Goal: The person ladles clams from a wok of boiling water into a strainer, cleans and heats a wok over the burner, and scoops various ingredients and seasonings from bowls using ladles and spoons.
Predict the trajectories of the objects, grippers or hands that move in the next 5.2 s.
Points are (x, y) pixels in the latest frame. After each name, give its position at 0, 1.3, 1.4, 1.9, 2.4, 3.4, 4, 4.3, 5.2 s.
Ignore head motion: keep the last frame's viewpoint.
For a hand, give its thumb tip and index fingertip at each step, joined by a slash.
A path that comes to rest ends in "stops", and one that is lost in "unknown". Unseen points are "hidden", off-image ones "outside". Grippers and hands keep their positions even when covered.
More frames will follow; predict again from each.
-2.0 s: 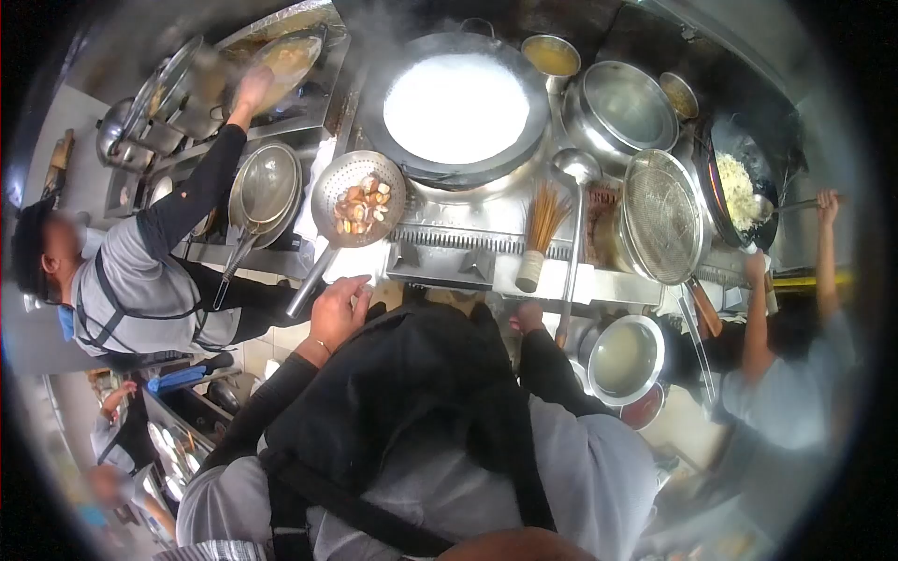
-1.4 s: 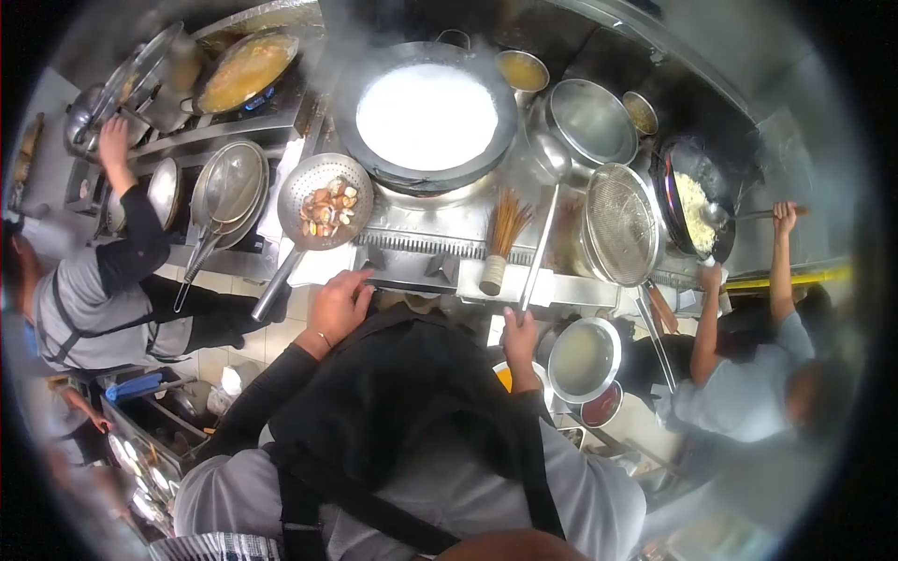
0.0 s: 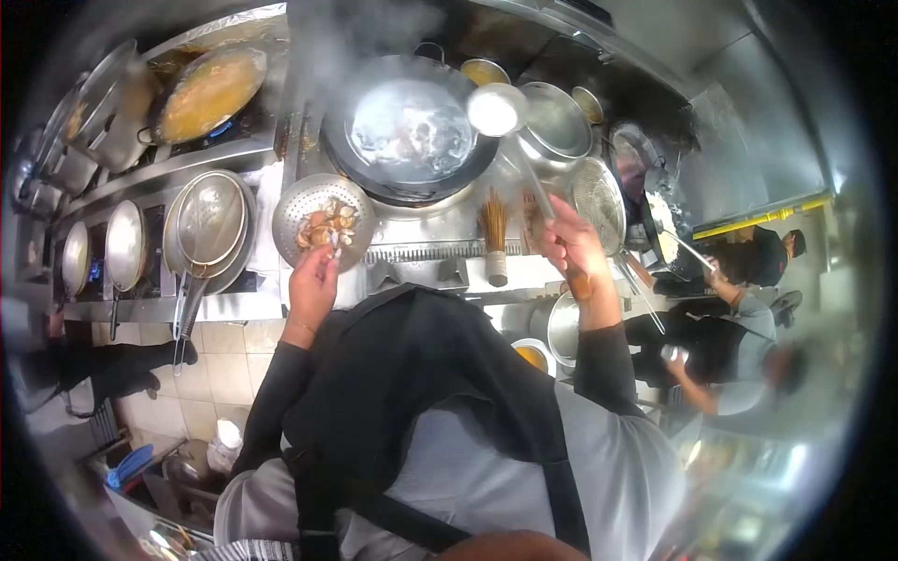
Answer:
long-handled steel ladle: (526, 165) (511, 150) (495, 137) (461, 135) (457, 168) (420, 183) (425, 187) (429, 190) (400, 190)
left hand: (333, 262)/(331, 247) (324, 272)/(321, 257) (325, 273)/(323, 258) (319, 281)/(314, 265) (317, 285)/(310, 270) (309, 242)/(308, 228) (349, 154)/(348, 154) (355, 149)/(354, 150) (349, 194)/(334, 157)
right hand: (550, 224)/(545, 198) (522, 205)/(526, 177) (507, 197)/(514, 164) (472, 178)/(472, 146) (483, 223)/(477, 187) (449, 278)/(447, 228) (473, 281)/(465, 233) (479, 274)/(475, 225) (475, 269)/(457, 230)

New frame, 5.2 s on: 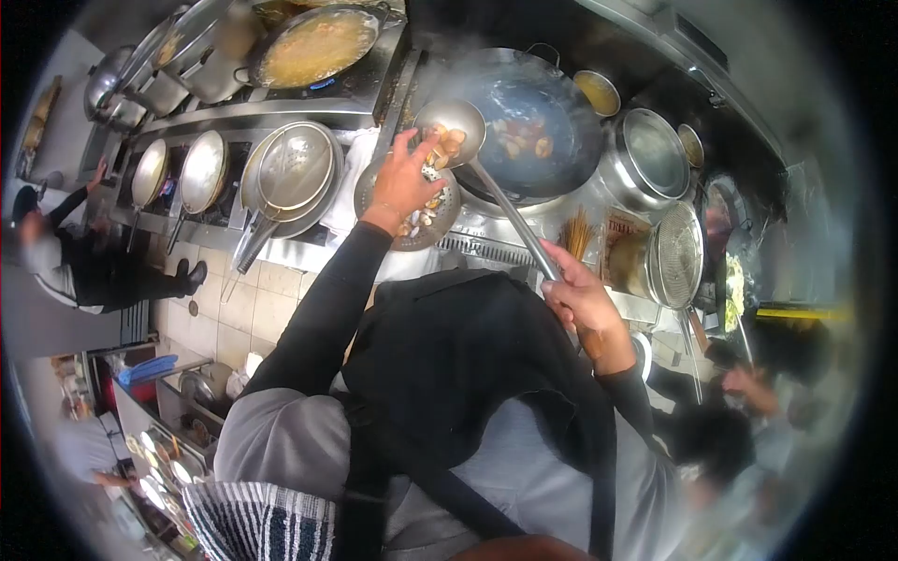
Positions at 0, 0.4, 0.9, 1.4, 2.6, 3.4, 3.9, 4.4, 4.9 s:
long-handled steel ladle: (491, 185) (477, 195) (476, 192) (475, 195) (481, 208) (584, 150) (553, 164) (518, 169) (514, 185)
left hand: (440, 178)/(433, 138) (419, 192)/(414, 174) (419, 170)/(407, 153) (418, 174)/(407, 169) (418, 138)/(416, 137) (418, 219)/(412, 195) (413, 226)/(410, 202) (420, 229)/(418, 208) (430, 233)/(428, 215)
right hand: (546, 288)/(539, 243) (534, 292)/(527, 247) (531, 290)/(524, 245) (530, 289)/(524, 246) (530, 295)/(523, 253) (587, 222)/(599, 191) (565, 232)/(571, 199) (538, 254)/(545, 208) (542, 289)/(549, 238)

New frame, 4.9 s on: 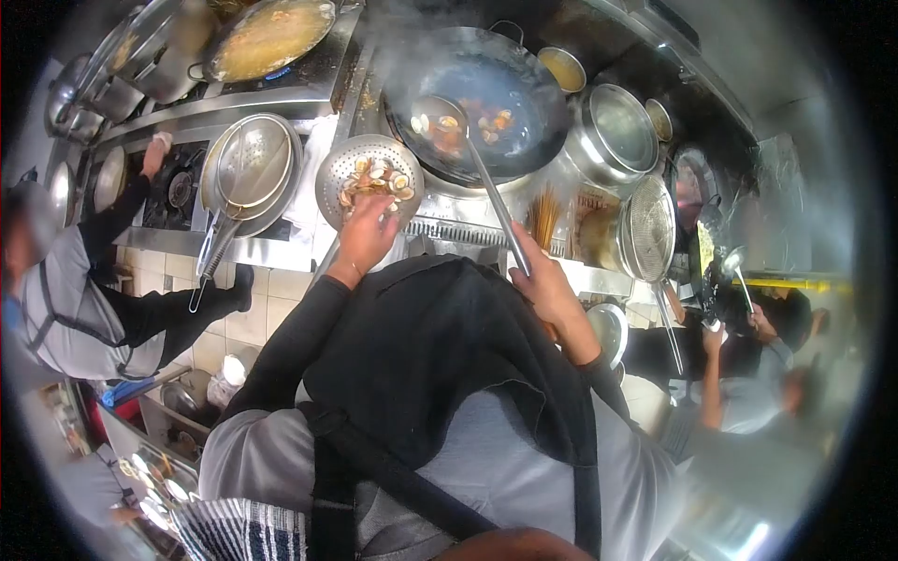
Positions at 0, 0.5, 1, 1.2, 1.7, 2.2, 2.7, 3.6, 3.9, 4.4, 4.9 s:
long-handled steel ladle: (480, 167) (481, 170) (492, 172) (491, 171) (457, 162) (446, 170) (443, 174) (445, 183) (453, 177) (457, 170) (500, 141)
left hand: (395, 221)/(392, 202) (398, 141)/(395, 127) (408, 124)/(402, 128) (395, 143)/(392, 147) (381, 128)/(389, 114) (393, 160)/(381, 129) (390, 156)/(380, 133) (386, 150)/(392, 144) (394, 149)/(392, 147) (416, 121)/(397, 119) (372, 151)/(357, 151)
right hand: (515, 271)/(519, 219) (521, 280)/(524, 228) (533, 274)/(531, 229) (534, 262)/(525, 223) (526, 267)/(514, 222) (512, 268)/(501, 222) (506, 271)/(496, 225) (504, 271)/(492, 228) (508, 270)/(498, 225) (510, 267)/(501, 223) (516, 206)/(518, 174)

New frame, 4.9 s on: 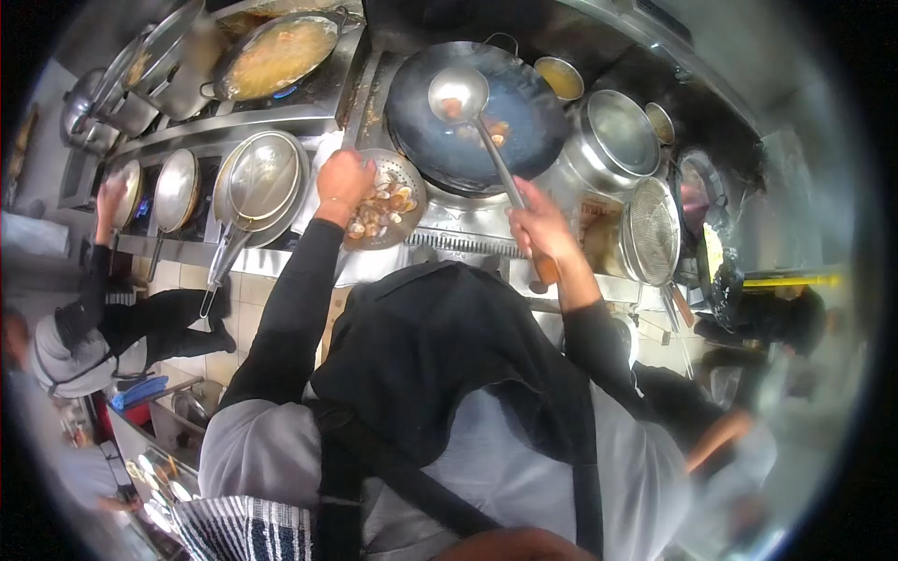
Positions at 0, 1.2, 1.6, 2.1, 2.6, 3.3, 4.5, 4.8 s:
long-handled steel ladle: (491, 147) (494, 162) (483, 145) (481, 166) (476, 178) (458, 168) (486, 165) (477, 175)
left hand: (371, 163)/(357, 163) (378, 232)/(374, 244) (375, 235)/(371, 243) (383, 234)/(376, 245) (394, 235)/(388, 244) (395, 236)/(386, 245) (383, 242)/(378, 249) (387, 240)/(382, 247)
right hand: (508, 210)/(511, 180) (506, 223)/(509, 194) (495, 218)/(506, 185) (518, 261)/(518, 214) (516, 279)/(514, 228) (511, 283)/(510, 226) (526, 262)/(526, 217) (519, 274)/(518, 224)

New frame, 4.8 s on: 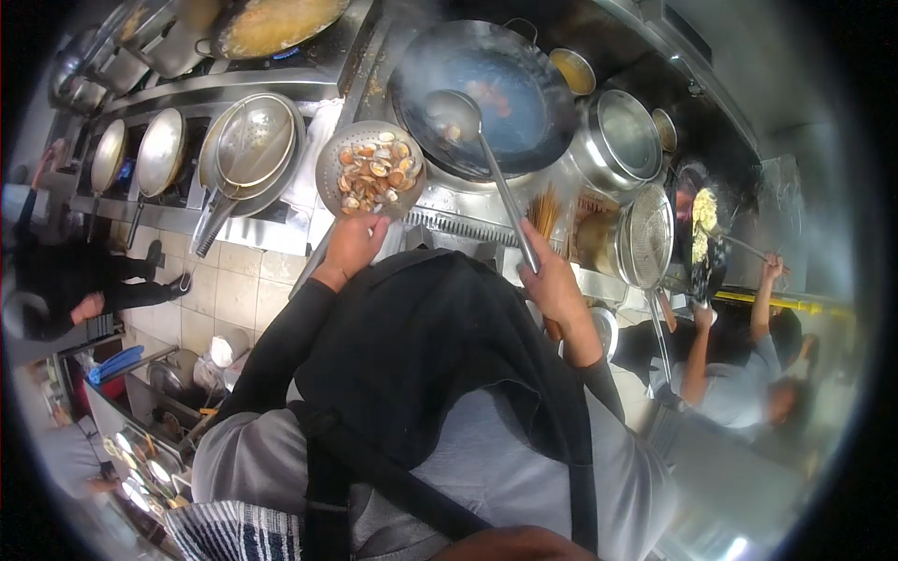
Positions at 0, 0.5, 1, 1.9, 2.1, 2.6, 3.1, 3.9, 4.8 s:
long-handled steel ladle: (492, 164) (489, 160) (513, 121) (507, 150) (505, 156) (495, 169) (487, 156) (526, 138) (526, 138)
left hand: (387, 220)/(380, 227) (388, 221)/(381, 227) (385, 219)/(378, 226) (382, 222)/(376, 228) (386, 222)/(379, 228) (395, 224)/(387, 230) (399, 225)/(390, 230) (385, 254)/(372, 263) (330, 269)/(314, 242)
right hand: (524, 270)/(528, 220) (517, 274)/(521, 228) (529, 205)/(534, 162) (532, 239)/(535, 200) (529, 260)/(534, 219) (528, 282)/(533, 232) (513, 270)/(516, 218) (493, 301)/(496, 308) (493, 291)/(487, 293)

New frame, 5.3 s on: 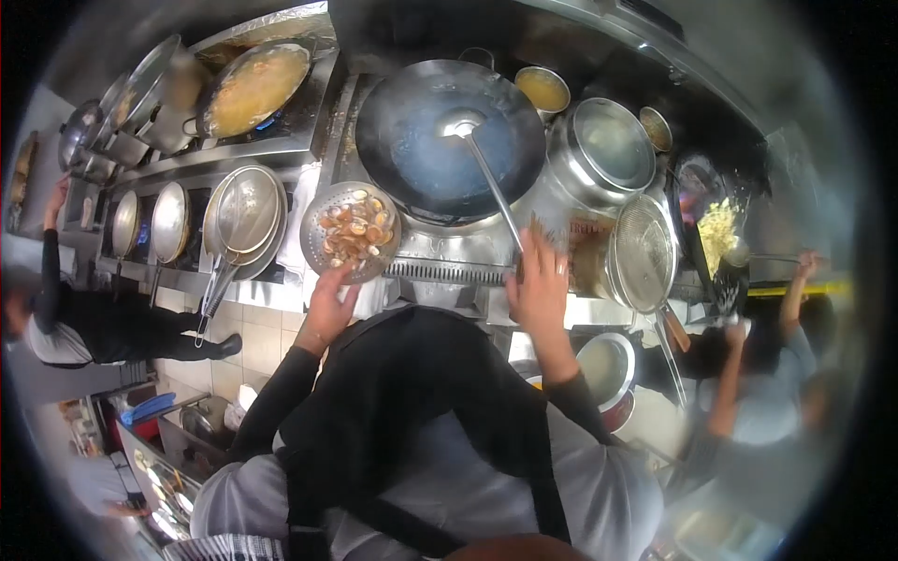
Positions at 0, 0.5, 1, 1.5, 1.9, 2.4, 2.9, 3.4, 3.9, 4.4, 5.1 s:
long-handled steel ladle: (488, 175) (531, 161) (472, 221) (571, 217) (600, 206) (545, 155) (489, 176) (463, 195) (453, 225) (446, 230) (455, 204)
left hand: (355, 288)/(349, 265) (362, 282)/(361, 261) (363, 278)/(364, 259) (363, 282)/(363, 264) (361, 282)/(361, 264) (356, 280)/(356, 264) (354, 282)/(353, 264) (356, 283)/(357, 267) (363, 288)/(367, 274) stops
right hand: (519, 272)/(526, 231) (531, 250)/(546, 213) (514, 268)/(505, 256) (583, 285)/(589, 257) (585, 277)/(605, 241) (548, 239)/(557, 203) (498, 236)/(503, 200) (484, 272)/(487, 231) (499, 331)/(493, 283) (500, 341)/(492, 288) (501, 279)/(491, 247)

